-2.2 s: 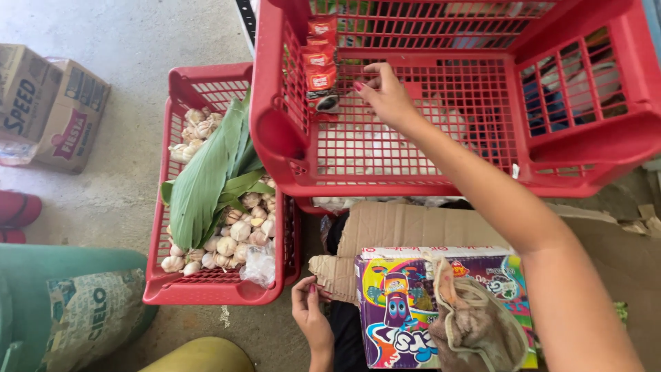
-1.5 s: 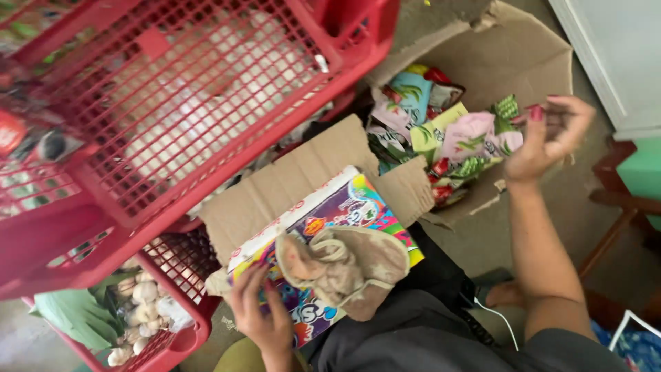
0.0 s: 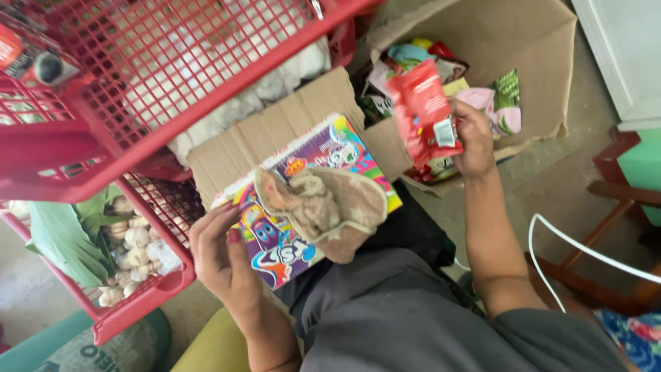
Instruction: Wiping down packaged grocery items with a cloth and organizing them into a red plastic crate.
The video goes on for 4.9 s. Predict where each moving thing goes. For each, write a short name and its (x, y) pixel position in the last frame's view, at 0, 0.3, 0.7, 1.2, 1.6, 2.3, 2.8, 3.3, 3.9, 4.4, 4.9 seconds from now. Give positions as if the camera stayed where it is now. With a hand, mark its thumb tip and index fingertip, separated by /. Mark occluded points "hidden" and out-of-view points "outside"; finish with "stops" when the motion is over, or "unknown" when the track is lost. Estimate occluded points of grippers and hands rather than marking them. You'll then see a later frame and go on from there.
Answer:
red Great Taste coffee sachet: (426, 116) (390, 269) (414, 297) (374, 294) (352, 293) (269, 219) (294, 235) (283, 264) (295, 245) (290, 237) (275, 238)
beige wiping cloth: (322, 207) (322, 207) (322, 207) (322, 207) (322, 207) (345, 188) (294, 221) (310, 211) (329, 228) (324, 221) (341, 226)
left hand: (238, 230)/(236, 212) (348, 281)/(350, 244) (379, 304)/(379, 290) (348, 300)/(353, 296) (324, 307)/(328, 304) (257, 246)/(257, 217) (302, 244)/(302, 218) (275, 260)/(303, 241) (276, 263)/(274, 226) (291, 251)/(268, 214) (247, 287)/(230, 235)
right hand: (458, 128)/(439, 116) (416, 245)/(408, 250) (424, 273)/(425, 276) (397, 295)/(379, 279) (378, 284)/(376, 271) (317, 221)/(302, 188) (300, 246)/(288, 231) (306, 255)/(293, 240) (322, 247)/(314, 226) (311, 244)/(305, 211) (317, 267)/(307, 259)

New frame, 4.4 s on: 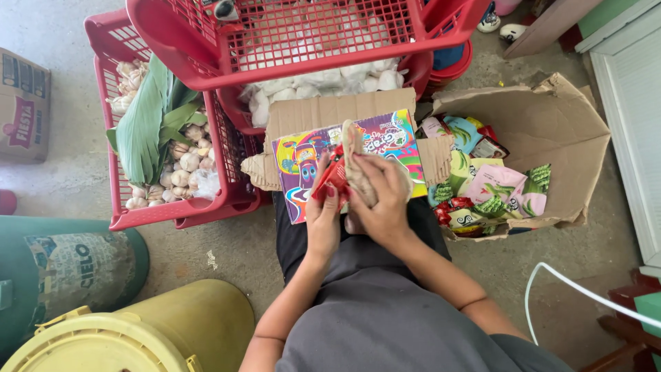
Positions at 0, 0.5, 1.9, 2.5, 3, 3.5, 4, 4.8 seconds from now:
red Great Taste coffee sachet: (330, 178) (323, 166) (334, 201) (318, 184) (316, 190) (305, 185) (309, 188) (324, 176)
beige wiping cloth: (364, 174) (371, 195) (347, 169) (353, 202) (359, 205) (354, 205) (361, 209) (352, 210)
left hand: (328, 186)/(320, 156) (288, 189)/(287, 154) (311, 163)/(331, 167) (286, 162)/(311, 186) (283, 164)/(313, 182) (273, 160)/(297, 174) (283, 157)/(310, 159) (307, 166)/(324, 189)
right hand: (346, 187)/(354, 156) (338, 222)/(334, 209) (352, 204)/(343, 175) (342, 235)/(335, 203) (340, 239)/(333, 213) (330, 231)/(324, 210) (372, 197)/(361, 198) (327, 253)/(320, 230)

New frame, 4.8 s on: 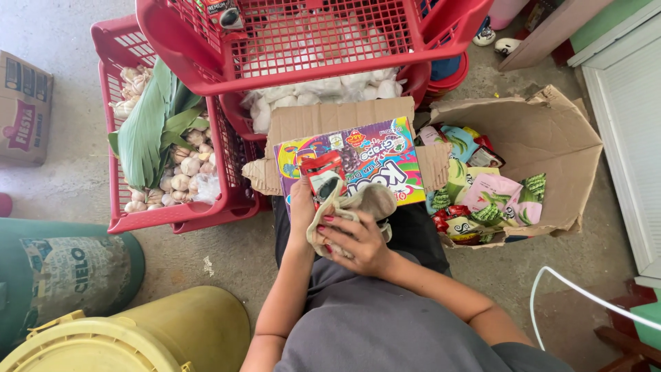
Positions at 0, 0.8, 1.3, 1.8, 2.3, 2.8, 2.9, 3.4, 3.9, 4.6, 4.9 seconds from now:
red Great Taste coffee sachet: (323, 178) (335, 199) (331, 193) (319, 177) (308, 174) (305, 175) (305, 178) (322, 181) (323, 194) (346, 213) (341, 211)
beige wiping cloth: (351, 212) (359, 209) (352, 205) (349, 191) (369, 205) (358, 203) (362, 208) (361, 204) (371, 203) (362, 197) (363, 208)
left hand: (306, 168)/(324, 191) (319, 196)/(341, 189) (323, 202)/(332, 171) (298, 167)/(321, 164) (275, 165)/(290, 159) (280, 162)/(298, 152) (283, 164)/(295, 156) (282, 172)/(308, 162) (287, 163)/(315, 177) (321, 183)/(339, 202) (316, 177)/(336, 198)
right hand: (326, 255)/(319, 231) (357, 210)/(354, 183) (337, 218)/(340, 182) (345, 205)/(346, 171) (365, 214)/(364, 194) (338, 226)/(329, 212) (360, 225)/(347, 215) (333, 214)/(341, 172) (364, 187)/(375, 179) (351, 188)/(348, 176) (351, 200)/(347, 186)

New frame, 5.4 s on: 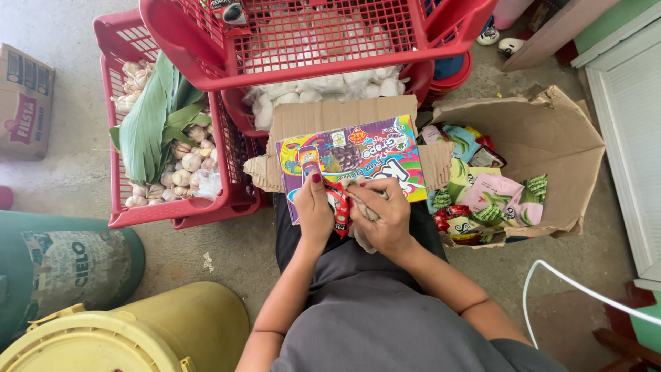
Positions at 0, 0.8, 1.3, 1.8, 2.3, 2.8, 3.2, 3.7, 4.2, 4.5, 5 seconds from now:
red Great Taste coffee sachet: (339, 207) (313, 185) (308, 183) (308, 186) (321, 179) (322, 181) (336, 197) (339, 196) (312, 182) (310, 180) (316, 191)
beige wiping cloth: (365, 210) (358, 213) (362, 213) (357, 218) (353, 211) (350, 224) (357, 203) (363, 212) (350, 228) (350, 219) (346, 217)
left hand: (316, 174)/(328, 197) (278, 157)/(306, 167) (265, 158)/(287, 157) (279, 152)/(303, 153) (282, 176)/(319, 153) (291, 162)/(318, 164) (314, 172)/(331, 196) (316, 165)/(331, 178) (292, 172)/(300, 159) (289, 176)/(303, 165) (283, 171)/(303, 167)
right hand: (350, 201)/(348, 188) (335, 222)/(332, 212) (348, 217)/(347, 205) (353, 198)/(347, 188) (336, 207)/(344, 191) (334, 239)/(332, 217) (347, 199)/(344, 181) (354, 212)/(349, 186) (338, 224)/(336, 209) (339, 213)/(336, 199) (339, 222)/(336, 194)

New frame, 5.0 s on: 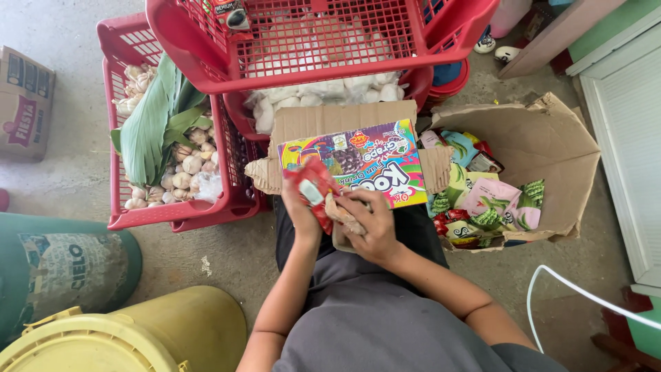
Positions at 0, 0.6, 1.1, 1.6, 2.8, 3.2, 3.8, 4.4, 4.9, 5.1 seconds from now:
red Great Taste coffee sachet: (316, 192) (329, 196) (335, 208) (338, 205) (340, 203) (328, 193) (338, 208) (313, 188) (313, 190) (338, 206)
beige wiping cloth: (346, 218) (354, 215) (376, 196) (363, 202) (368, 207) (356, 215) (363, 208) (349, 223) (361, 249) (361, 249)
left hand: (283, 173)/(302, 169) (303, 175)/(321, 191) (312, 181)/(332, 195) (321, 182)/(344, 194) (324, 180)/(341, 180) (301, 165)/(320, 169) (326, 175)/(343, 183) (297, 169)/(311, 170) (298, 161)/(330, 169) (334, 168)/(355, 181)
right hand: (339, 223)/(336, 196) (341, 224)/(346, 202) (382, 171)/(379, 162) (351, 201)/(355, 191) (358, 198)/(363, 178) (338, 230)/(336, 218) (350, 189)/(350, 177) (342, 232)/(345, 223) (374, 236)/(367, 208) (364, 228)/(369, 172)

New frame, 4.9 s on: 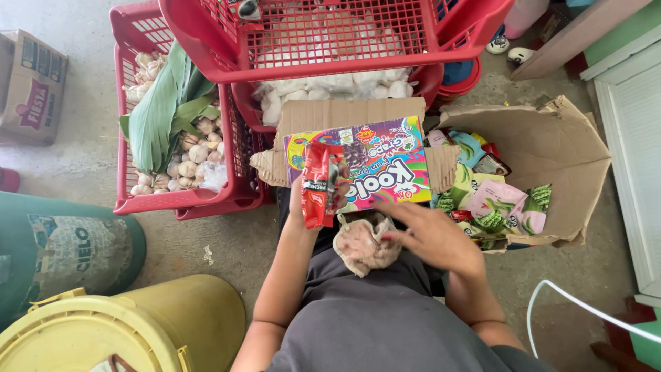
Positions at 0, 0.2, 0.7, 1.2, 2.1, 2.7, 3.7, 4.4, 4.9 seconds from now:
red Great Taste coffee sachet: (321, 185) (345, 202) (374, 183) (370, 209) (371, 201) (378, 200) (370, 186) (366, 180) (370, 164)
left hand: (308, 156)/(339, 165) (343, 164)/(364, 177) (361, 207)/(366, 178) (349, 192)/(360, 196) (344, 190)/(341, 210) (353, 192)/(336, 221) (370, 202)/(369, 184) (353, 208)/(352, 195) (377, 198)/(327, 144)
right hand: (380, 233)/(374, 205) (371, 225)/(378, 169) (386, 188)/(404, 179) (386, 213)/(385, 203) (406, 183)/(407, 208) (419, 184)/(421, 213) (373, 211)/(380, 174) (407, 192)/(396, 186) (402, 193)/(396, 181)

